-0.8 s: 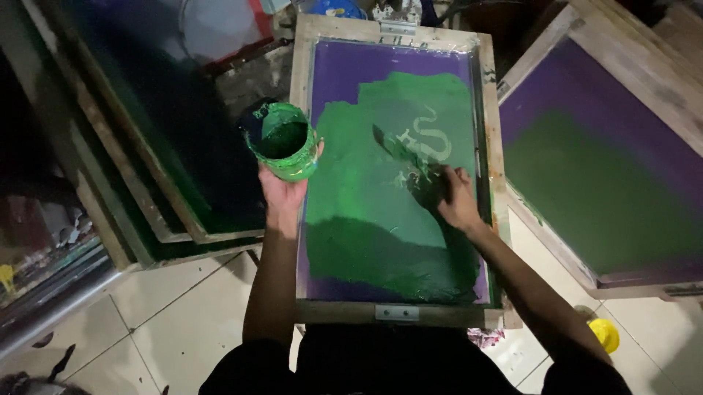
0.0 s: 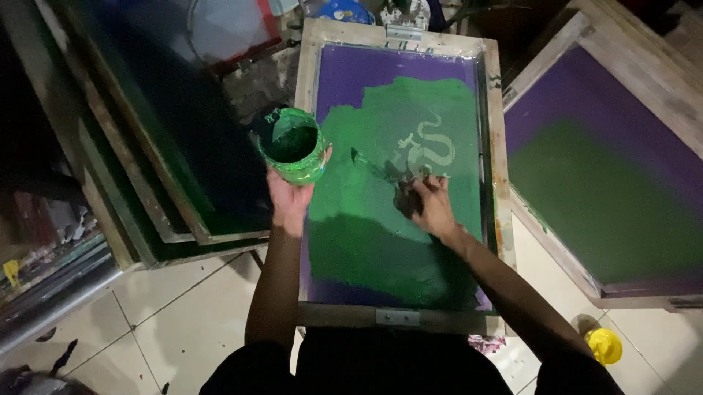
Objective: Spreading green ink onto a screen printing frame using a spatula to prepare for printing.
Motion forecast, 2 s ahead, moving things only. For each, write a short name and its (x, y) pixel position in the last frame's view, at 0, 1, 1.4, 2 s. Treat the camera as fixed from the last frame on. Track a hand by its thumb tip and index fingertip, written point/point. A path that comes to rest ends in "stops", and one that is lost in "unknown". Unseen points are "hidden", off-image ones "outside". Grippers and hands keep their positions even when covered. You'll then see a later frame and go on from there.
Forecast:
green ink-coated spatula: (383, 172) (375, 161) (362, 180) (361, 168)
right hand: (414, 210)/(414, 195) (403, 193)/(403, 175) (392, 195)/(396, 196) (389, 184)/(390, 180)

